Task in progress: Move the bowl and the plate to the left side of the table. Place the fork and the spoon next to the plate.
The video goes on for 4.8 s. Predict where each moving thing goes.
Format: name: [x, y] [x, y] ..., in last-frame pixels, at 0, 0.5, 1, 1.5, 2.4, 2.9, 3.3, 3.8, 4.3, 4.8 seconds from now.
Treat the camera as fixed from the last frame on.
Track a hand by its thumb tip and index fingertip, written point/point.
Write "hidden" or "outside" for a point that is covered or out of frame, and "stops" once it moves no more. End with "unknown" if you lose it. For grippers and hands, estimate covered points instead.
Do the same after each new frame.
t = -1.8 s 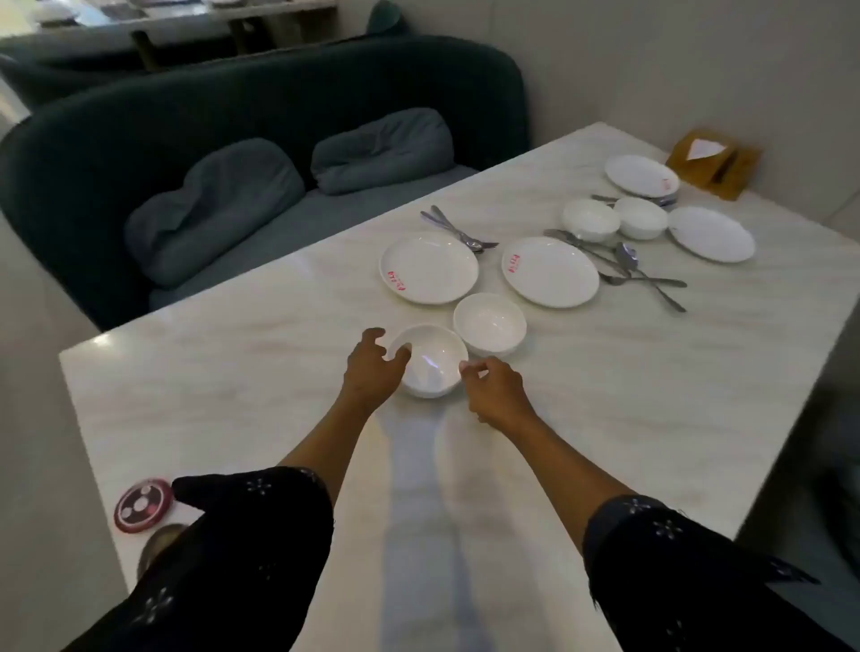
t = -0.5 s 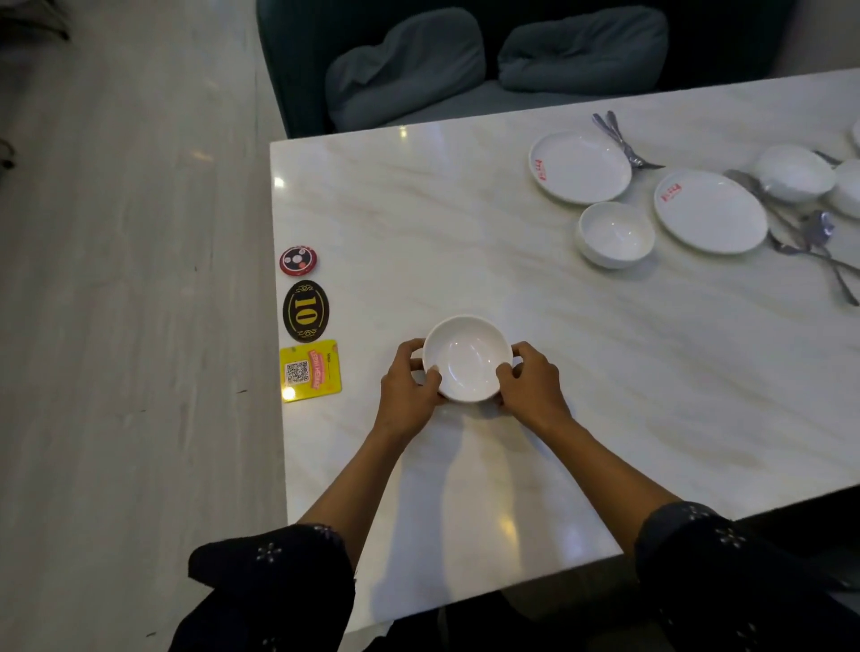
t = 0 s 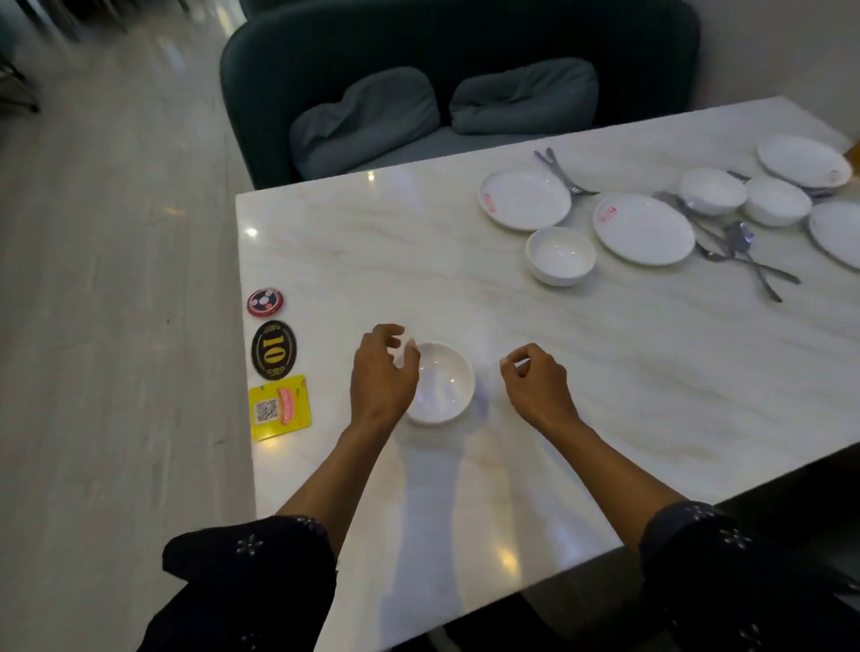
white plate with red logo: [644, 229] [644, 229] [644, 227] [672, 274] [539, 349] stops
metal fork and spoon: [751, 262] [751, 262] [751, 262] [751, 262] [751, 262] [751, 262] [751, 262] [751, 262] [740, 253] [738, 278]
left hand: [414, 341]/[405, 331] [623, 271]/[610, 277] [626, 246]/[612, 253] [652, 291]/[631, 289] [510, 385]/[501, 378] [510, 385]/[504, 387] [575, 357]/[573, 370] [664, 333]/[663, 342] [733, 267]/[720, 275] [741, 263]/[736, 272]
right hand: [505, 358]/[509, 362] [631, 282]/[629, 291] [667, 259]/[661, 263] [713, 309]/[708, 304] [591, 355]/[581, 350] [588, 352]/[583, 353] [623, 336]/[622, 339] [689, 329]/[686, 332] [753, 263]/[759, 252] [745, 269]/[753, 277]

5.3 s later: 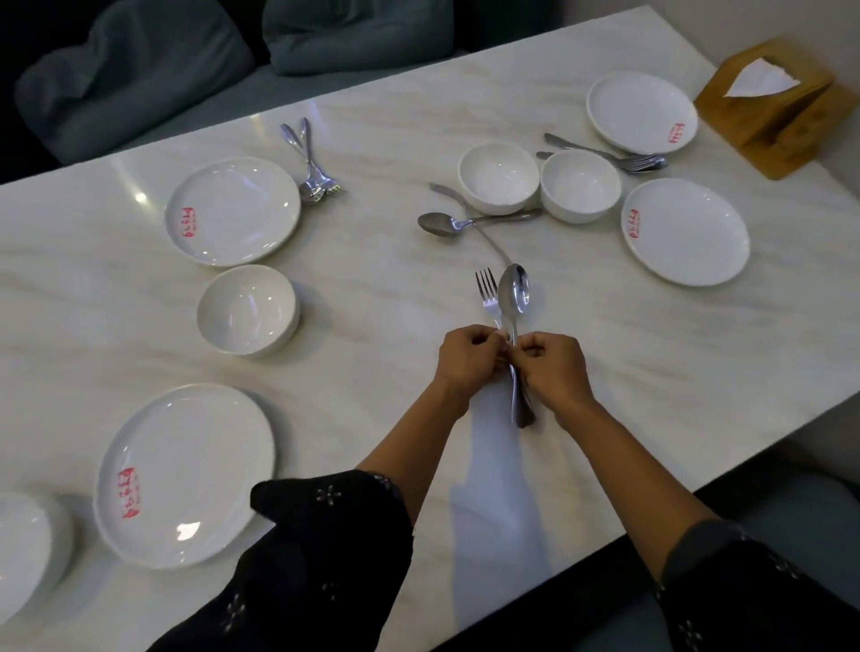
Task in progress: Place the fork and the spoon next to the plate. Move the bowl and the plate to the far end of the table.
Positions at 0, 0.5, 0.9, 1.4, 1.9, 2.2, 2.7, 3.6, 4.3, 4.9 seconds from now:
metal fork and spoon: [512, 343] [373, 411] [353, 426] [352, 417] [365, 420] stops
white bowl: [247, 311] [247, 311] [247, 311] [247, 311] [247, 311] [247, 310] [156, 302] [45, 247] stops
white plate with red logo: [232, 211] [232, 211] [232, 211] [232, 211] [232, 211] [232, 211] [232, 211] [232, 211] [226, 212] [194, 196]
left hand: [501, 335]/[508, 349] [339, 427]/[347, 427] [305, 454]/[314, 436] [315, 453]/[319, 444] [286, 425]/[288, 424] [179, 352]/[187, 353] [98, 311]/[101, 304] outside [182, 243]/[178, 248] [152, 228]/[160, 243]
right hand: [500, 341]/[505, 355] [363, 416]/[364, 422] [343, 444]/[344, 438] [336, 438]/[336, 430] [320, 384]/[324, 385] [270, 303]/[293, 299] [198, 294]/[194, 293] [79, 229]/[95, 234] [269, 207]/[287, 198] [248, 199]/[256, 182]

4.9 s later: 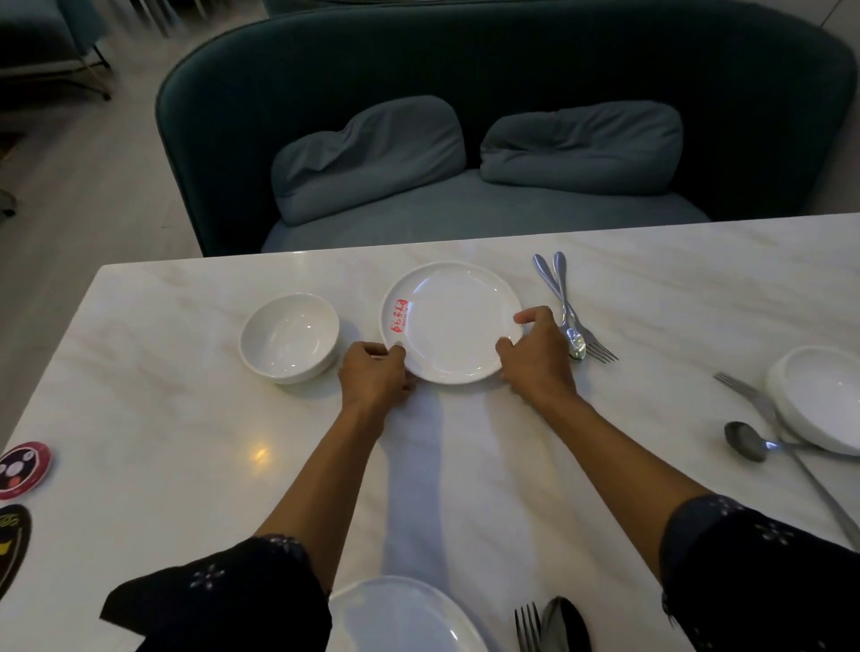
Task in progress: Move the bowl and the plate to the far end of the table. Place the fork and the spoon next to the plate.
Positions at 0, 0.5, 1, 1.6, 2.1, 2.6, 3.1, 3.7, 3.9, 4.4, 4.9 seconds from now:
white plate with red logo: [451, 323] [432, 311] stops
metal fork and spoon: [567, 308] [564, 299] [536, 307] [510, 303] stops
white bowl: [818, 398] [818, 398] [818, 398] [818, 398] [818, 398] [818, 398] [818, 398] [837, 398] [833, 398] outside outside
left hand: [398, 346]/[394, 359] [492, 313]/[480, 333] [507, 356]/[501, 340] [483, 354]/[472, 327] [511, 397]/[505, 389] outside outside [819, 489]/[798, 452] [801, 491]/[760, 465] [837, 563]/[784, 520] outside
right hand: [504, 339]/[516, 321] [558, 312]/[575, 309] [535, 308]/[542, 315] [509, 306]/[524, 313] [572, 361]/[570, 367] [789, 619]/[781, 623] outside outside outside/[858, 469] outside outside

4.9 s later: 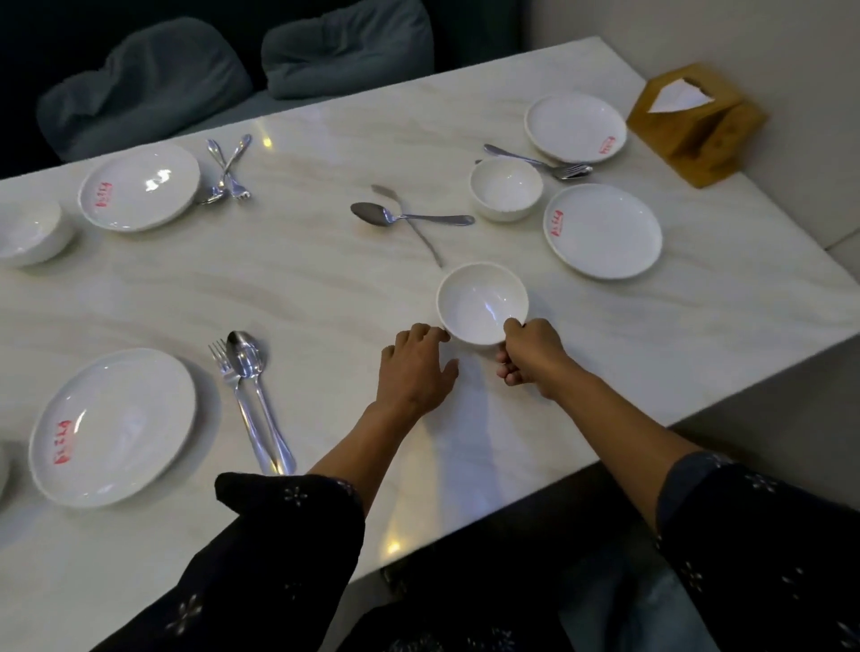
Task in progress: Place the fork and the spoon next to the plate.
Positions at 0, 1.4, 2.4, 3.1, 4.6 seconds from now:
white bowl: [482, 304] [527, 328] stops
white plate with red logo: [602, 231] [603, 236] [641, 288] stops
metal fork and spoon: [406, 218] [406, 218] [406, 218] [406, 218] [439, 198]
left hand: [456, 358]/[443, 334] [558, 248]/[543, 240] [504, 277]/[483, 265] [501, 286]/[492, 286] [433, 207]/[445, 215]
right hand: [513, 328]/[502, 342] [641, 273]/[649, 268] [568, 302]/[573, 312] [575, 287]/[586, 280] [448, 211]/[453, 212]

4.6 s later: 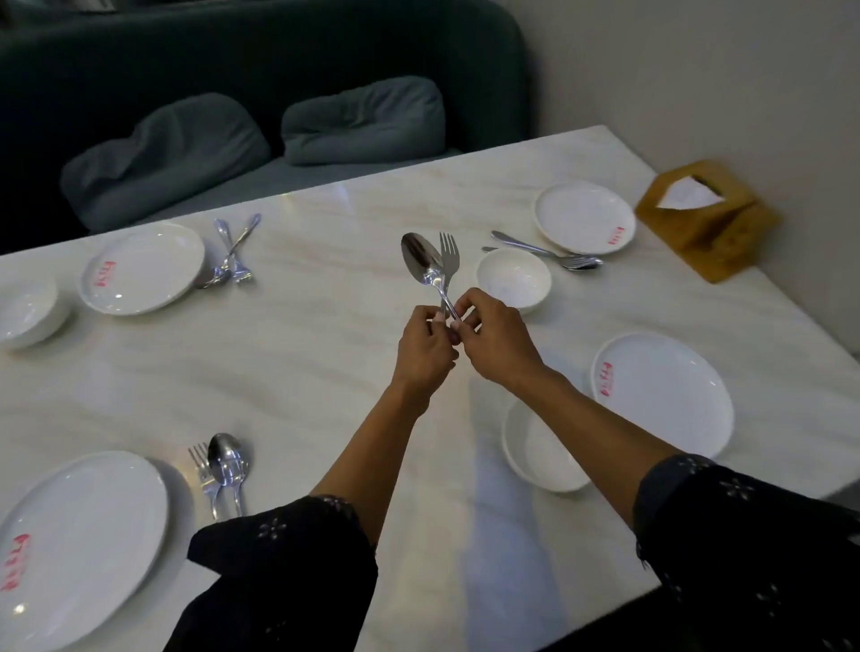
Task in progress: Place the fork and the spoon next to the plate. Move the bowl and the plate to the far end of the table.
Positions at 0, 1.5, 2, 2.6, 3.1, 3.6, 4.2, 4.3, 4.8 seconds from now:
metal fork and spoon: [443, 293] [754, 372] [745, 366] [730, 343] stops
white bowl: [513, 278] [513, 278] [513, 278] [513, 278] [493, 268] [440, 202] [447, 188] stops
left hand: [437, 313]/[449, 319] [772, 387]/[774, 385] [784, 380]/[775, 379] [532, 260]/[518, 263] [469, 269]/[461, 264] [418, 199]/[406, 196] [426, 170]/[412, 168] [457, 163]/[450, 163] [545, 223]/[525, 224]
right hand: [452, 318]/[457, 319] [789, 384]/[787, 386] [777, 375]/[777, 377] [584, 275]/[582, 276] [523, 260]/[519, 266] [464, 194]/[464, 205] [477, 181]/[482, 191] [501, 181]/[505, 190] [617, 214]/[624, 199]

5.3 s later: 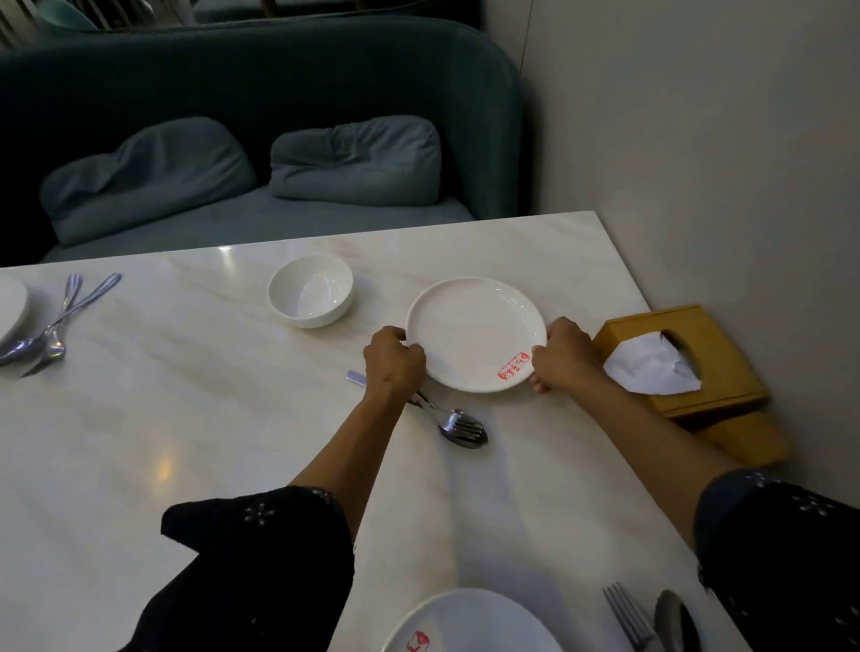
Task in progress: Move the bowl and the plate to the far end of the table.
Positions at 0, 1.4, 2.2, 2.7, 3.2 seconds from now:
white plate with red logo: [476, 335] [430, 279] stops
metal fork and spoon: [430, 409] [407, 398] [490, 324] [539, 271] [538, 273]
left hand: [415, 346]/[410, 338] [401, 419]/[409, 420] [485, 330]/[490, 320] [528, 273]/[532, 270] [537, 273]/[533, 266]
right hand: [542, 351]/[544, 342] [406, 407]/[425, 400] [490, 323]/[485, 321] [545, 256]/[543, 262] [538, 269]/[540, 271]

